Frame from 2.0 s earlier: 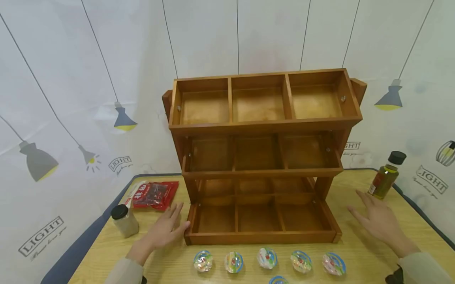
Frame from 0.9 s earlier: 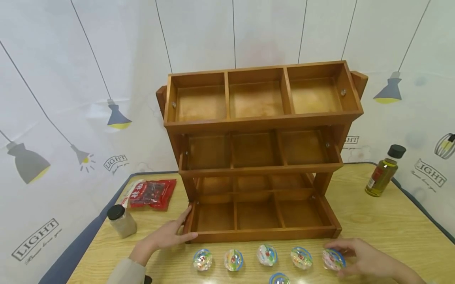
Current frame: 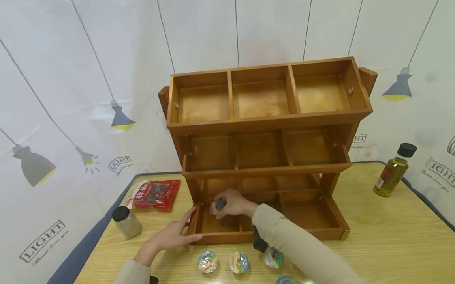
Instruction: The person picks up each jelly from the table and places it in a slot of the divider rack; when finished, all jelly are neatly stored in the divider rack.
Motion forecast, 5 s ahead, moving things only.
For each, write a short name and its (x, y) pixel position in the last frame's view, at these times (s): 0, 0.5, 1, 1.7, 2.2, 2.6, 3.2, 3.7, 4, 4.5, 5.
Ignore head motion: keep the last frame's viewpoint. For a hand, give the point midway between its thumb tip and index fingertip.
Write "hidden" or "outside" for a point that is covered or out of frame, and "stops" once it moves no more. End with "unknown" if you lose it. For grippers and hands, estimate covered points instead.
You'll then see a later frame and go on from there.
jelly cup: (308, 260) (308, 260) (308, 260) (308, 260) (309, 260) (275, 230) (226, 218) stops
right hand: (216, 205) (212, 206) (236, 199) (307, 249) (305, 252) (272, 224) (226, 217) (223, 220) (224, 216) (279, 253) (281, 275)

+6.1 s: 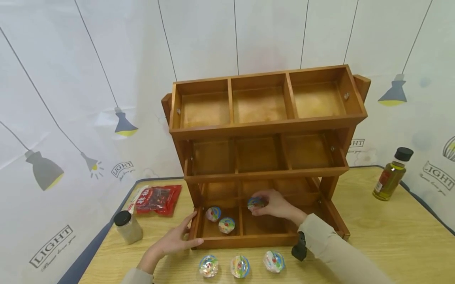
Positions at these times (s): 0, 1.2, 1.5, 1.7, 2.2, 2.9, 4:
jelly cup: (274, 261) (274, 261) (274, 261) (274, 261) (273, 265) (267, 218) (269, 223)
right hand: (251, 202) (261, 204) (274, 233) (275, 251) (271, 259) (264, 216) (266, 220)

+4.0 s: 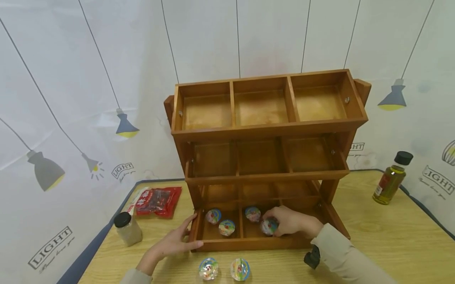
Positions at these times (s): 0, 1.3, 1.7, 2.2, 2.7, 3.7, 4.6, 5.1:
jelly cup: (240, 270) (240, 269) (244, 264) (291, 208) (293, 211) hidden (294, 213) (294, 213)
right hand: (267, 223) (237, 263) (242, 257) (284, 205) (286, 208) (277, 211) (210, 263) (211, 263)

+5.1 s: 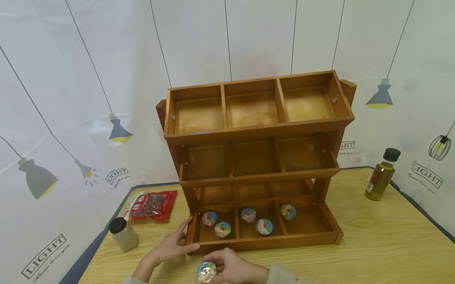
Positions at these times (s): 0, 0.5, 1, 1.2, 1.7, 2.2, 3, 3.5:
jelly cup: (206, 272) (211, 278) (206, 277) (201, 276) (200, 273) (201, 274) (206, 274) (268, 254)
right hand: (207, 265) (211, 265) (206, 266) (204, 265) (203, 263) (202, 267) (208, 266) (267, 248)

